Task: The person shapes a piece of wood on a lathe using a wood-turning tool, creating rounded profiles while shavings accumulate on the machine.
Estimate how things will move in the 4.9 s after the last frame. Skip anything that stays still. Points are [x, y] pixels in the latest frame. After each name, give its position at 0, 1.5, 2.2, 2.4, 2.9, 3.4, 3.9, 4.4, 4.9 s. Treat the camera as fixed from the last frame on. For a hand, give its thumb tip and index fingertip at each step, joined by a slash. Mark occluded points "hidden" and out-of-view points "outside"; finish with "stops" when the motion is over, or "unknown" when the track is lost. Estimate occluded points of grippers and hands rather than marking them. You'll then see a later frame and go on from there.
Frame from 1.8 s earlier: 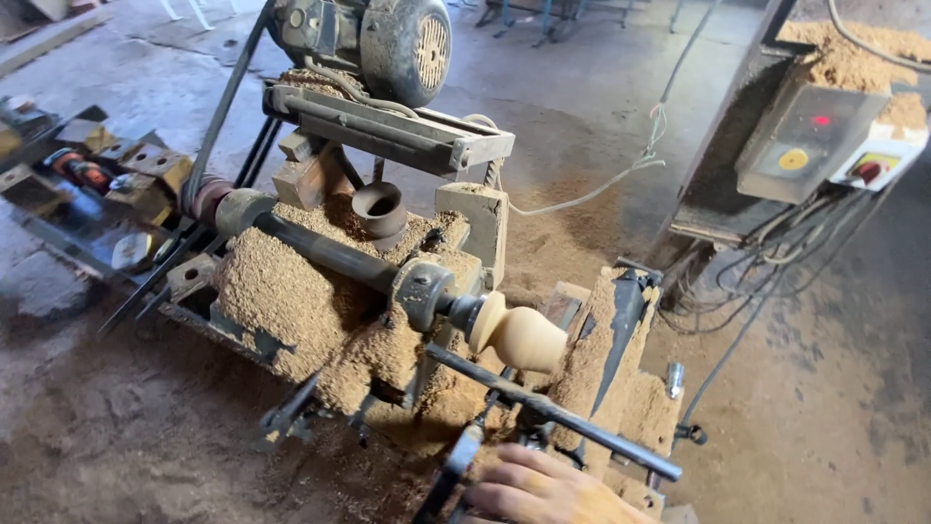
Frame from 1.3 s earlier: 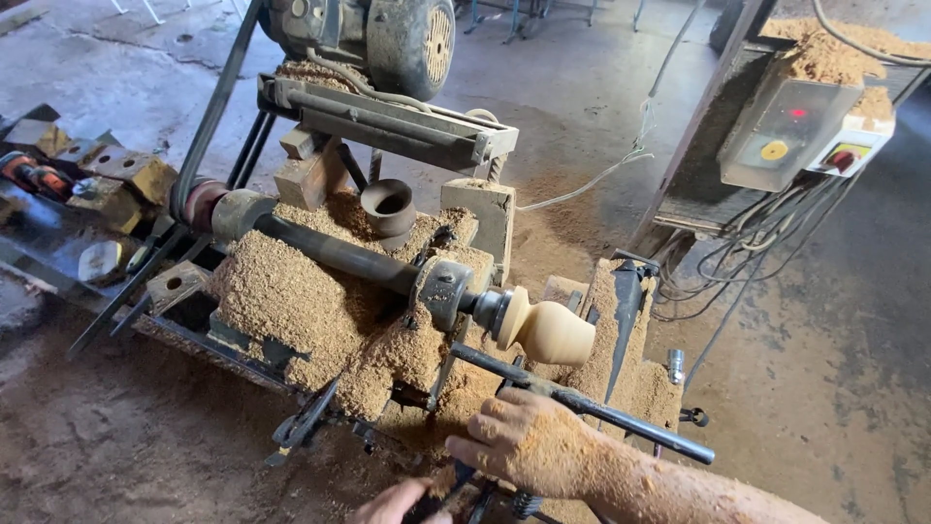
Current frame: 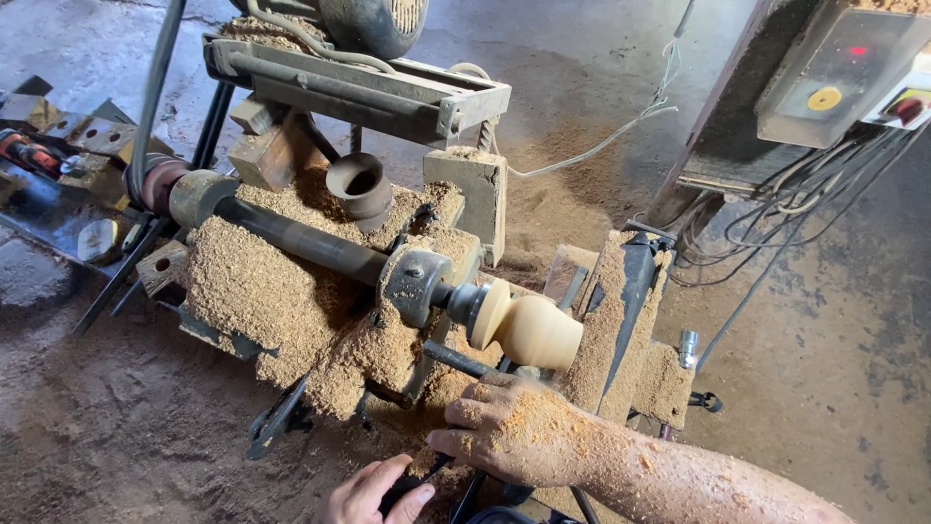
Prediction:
left hand: [427, 484]/[413, 456] [432, 479]/[414, 453] [426, 475]/[413, 445] [430, 474]/[414, 444] [427, 474]/[414, 439] [430, 472]/[415, 440] [426, 469]/[409, 440] stops
right hand: [443, 444]/[432, 438] [457, 444]/[452, 438] [461, 443]/[447, 435] [471, 440]/[448, 437] [466, 443]/[455, 437] [466, 443]/[443, 433] [457, 442]/[435, 438] [451, 441]/[432, 437] [447, 440]/[433, 435]

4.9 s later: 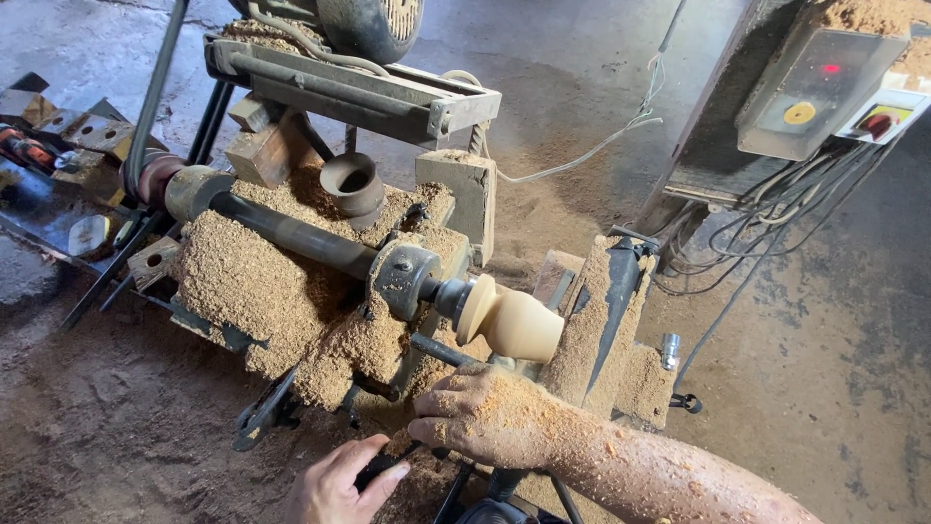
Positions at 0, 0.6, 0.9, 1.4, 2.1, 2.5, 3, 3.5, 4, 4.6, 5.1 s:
wood-turning tool with dark handle: [399, 448] [404, 445] [401, 444] [400, 450] [409, 452] [417, 449] [419, 447] [422, 444] [424, 443] [417, 448] [408, 446]
left hand: [406, 469]/[387, 436] [410, 468]/[390, 437] [405, 468]/[387, 437] [405, 471]/[389, 441] [412, 479]/[393, 450] [423, 471]/[399, 441] [421, 470]/[402, 437] [422, 468]/[405, 440] [423, 467]/[408, 439] [421, 473]/[402, 444] [409, 473]/[388, 441]
right hand: [424, 433]/[411, 429] [443, 430]/[420, 423] [439, 432]/[414, 423] [426, 437]/[410, 427] [424, 450]/[412, 429] [443, 435]/[423, 428] [447, 433]/[425, 426] [448, 436]/[428, 427] [448, 432]/[432, 428] [444, 436]/[425, 429] [433, 445]/[412, 423]

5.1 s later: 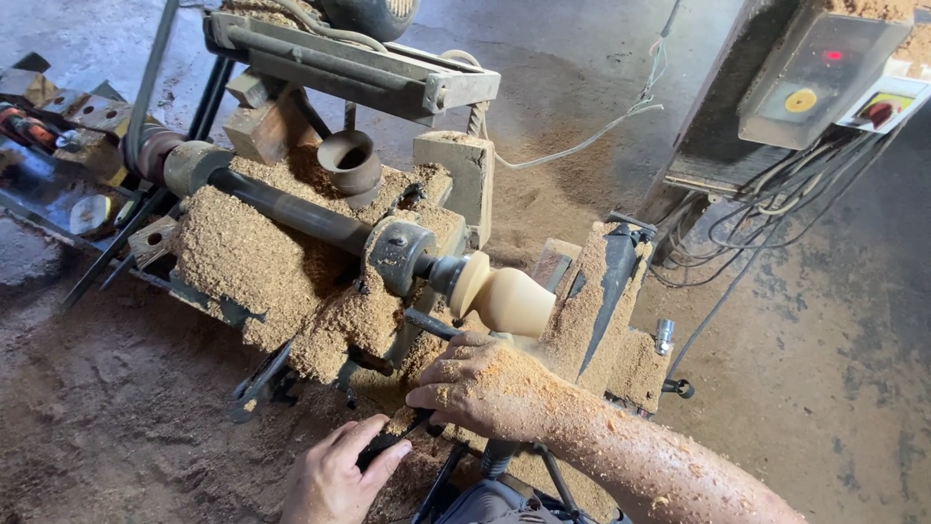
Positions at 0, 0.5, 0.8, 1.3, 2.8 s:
wood-turning tool with dark handle: [404, 422] [403, 423] [400, 422] [437, 456] [433, 451]
left hand: [405, 450]/[386, 419] [404, 448]/[383, 421] [402, 450]/[381, 422] [447, 488]/[430, 468] [445, 487]/[420, 455]
right hand: [429, 419]/[409, 398] [422, 417]/[405, 398] [417, 418]/[403, 396] [429, 403]/[429, 396] [428, 406]/[416, 405]

